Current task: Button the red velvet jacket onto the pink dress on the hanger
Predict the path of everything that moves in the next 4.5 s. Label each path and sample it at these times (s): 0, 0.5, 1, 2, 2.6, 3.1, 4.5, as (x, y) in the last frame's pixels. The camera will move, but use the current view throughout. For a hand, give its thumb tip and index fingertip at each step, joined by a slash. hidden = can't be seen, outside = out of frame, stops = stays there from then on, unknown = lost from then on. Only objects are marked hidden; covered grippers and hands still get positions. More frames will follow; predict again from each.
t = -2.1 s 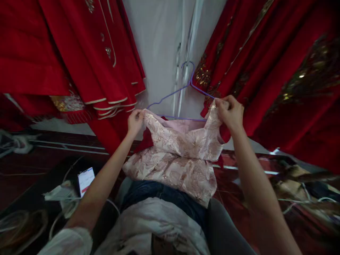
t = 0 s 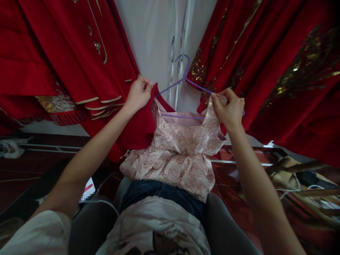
pink brocade dress: (175, 154) (176, 156) (174, 158) (179, 159) (170, 168) stops
red velvet jacket: (142, 119) (152, 117) (153, 127) (155, 124) (157, 123) (172, 103) (188, 107)
left hand: (153, 82)/(150, 84) (168, 127)/(169, 127) (163, 108)/(154, 105) (167, 90)/(164, 96) (172, 96)/(168, 90) (157, 103)/(155, 99) (159, 109)/(159, 97)
right hand: (214, 94)/(216, 98) (213, 96)/(216, 98) (210, 97)/(212, 100) (209, 97)/(212, 107) unknown

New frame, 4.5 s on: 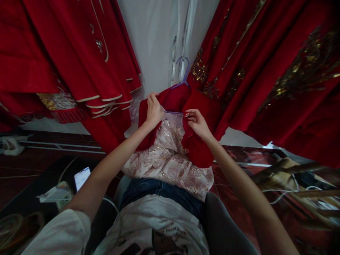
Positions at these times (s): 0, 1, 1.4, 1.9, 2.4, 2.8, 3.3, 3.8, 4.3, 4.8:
red velvet jacket: (189, 106) (181, 107) (181, 105) (181, 106) (181, 121) (180, 120) (179, 122) (178, 119) (182, 118) (181, 119)
left hand: (160, 108)/(160, 96) (176, 118)/(173, 116) (180, 118)/(179, 118) (179, 118)/(179, 119) (175, 121)/(180, 121) (166, 125)/(172, 127) (171, 133)/(170, 132) (161, 127)/(157, 124) (161, 126)/(158, 122) (159, 124)/(159, 123)
right hand: (189, 124)/(187, 112) (181, 116)/(177, 111) (182, 116)/(178, 109) (181, 116)/(179, 109) (184, 133)/(186, 119) (178, 131)/(177, 127) (170, 134)/(174, 130) (179, 129)/(180, 125) (162, 123)/(162, 119) (162, 122)/(161, 119)

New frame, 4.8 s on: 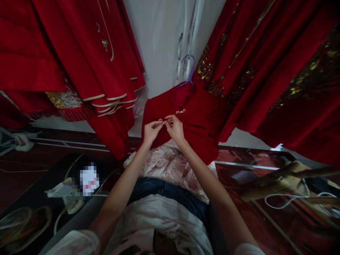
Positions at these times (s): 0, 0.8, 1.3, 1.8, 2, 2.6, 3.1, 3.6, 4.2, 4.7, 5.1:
red velvet jacket: (186, 119) (182, 121) (182, 121) (182, 121) (182, 121) (181, 121) (180, 121) (180, 122) (180, 122) (180, 122) (184, 120)
left hand: (163, 124)/(163, 122) (159, 136)/(156, 135) (168, 144)/(168, 138) (169, 145)/(167, 141) (168, 145)/(167, 141) (165, 143)/(163, 139) (170, 144)/(168, 143) (164, 129)/(164, 123) (165, 126)/(167, 126) (165, 123)/(166, 124) (182, 115)/(182, 110)
right hand: (166, 122)/(165, 119) (177, 143)/(178, 138) (178, 143)/(179, 138) (172, 141)/(169, 139) (172, 142)/(168, 140) (176, 136)/(174, 135) (185, 130)/(183, 129) stops

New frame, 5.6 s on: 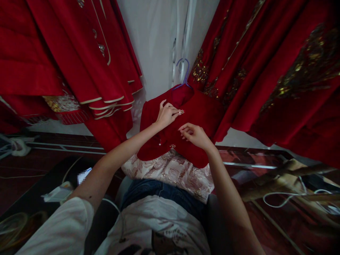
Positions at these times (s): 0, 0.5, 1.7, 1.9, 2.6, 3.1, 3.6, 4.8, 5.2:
pink brocade dress: (171, 169) (171, 169) (174, 154) (174, 154) (174, 154) (177, 157) (179, 160) (176, 155) (174, 154)
red velvet jacket: (181, 120) (181, 120) (180, 102) (181, 104) (144, 140) stops
left hand: (181, 114)/(182, 113) (180, 113)/(181, 113) (158, 105)/(156, 104) (156, 103)/(153, 106) (144, 107)/(145, 110) (177, 118)/(176, 121) (181, 127)/(180, 127) (142, 112)/(143, 115) (136, 110)/(138, 111)
right hand: (181, 131)/(180, 131) (182, 130)/(180, 129) (215, 100)/(215, 107) (218, 99)/(216, 104) (226, 115)/(226, 117) (216, 116)/(215, 117) (224, 120)/(223, 121) (210, 97)/(213, 100) (214, 95)/(215, 99)

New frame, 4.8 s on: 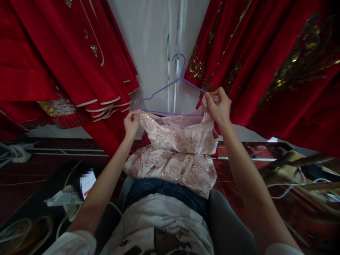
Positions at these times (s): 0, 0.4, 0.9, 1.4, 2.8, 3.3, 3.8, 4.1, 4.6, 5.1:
pink brocade dress: (175, 153) (173, 152) (173, 152) (171, 152) (170, 152) (170, 153) (169, 153) (170, 152) (169, 155) (166, 156)
red velvet jacket: (144, 140) (144, 140) (144, 140) (144, 140) (144, 140) (146, 134) (147, 132) (138, 130) (151, 123) (159, 122)
left hand: (139, 112)/(141, 114) (133, 110)/(135, 111) (132, 110)/(134, 112) (133, 105)/(135, 107) (141, 96)/(143, 98) (148, 128)/(148, 126) (150, 133)/(151, 133) (139, 110)/(140, 114) (166, 81)/(164, 85) (167, 88)/(163, 89)
right hand: (207, 93)/(210, 96) (210, 91)/(212, 95) (211, 91)/(214, 96) (213, 91)/(214, 95) (213, 92)/(214, 95) (210, 94)/(210, 97) (209, 95)/(210, 97) (211, 93)/(211, 96) (210, 92)/(211, 96) (189, 93)/(195, 95)

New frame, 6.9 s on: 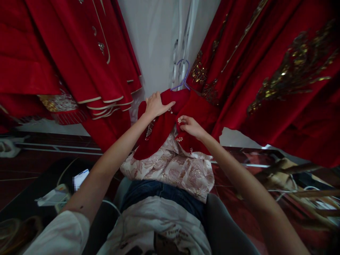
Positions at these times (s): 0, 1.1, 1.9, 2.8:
red velvet jacket: (183, 110) (181, 108) (180, 111) (180, 126)
left hand: (173, 103)/(163, 97) (171, 123)/(175, 120) (174, 123)/(174, 120) (177, 121)/(177, 120)
right hand: (183, 128)/(180, 123) (180, 126)/(178, 115) (179, 125)/(179, 116) (180, 118)/(179, 113)

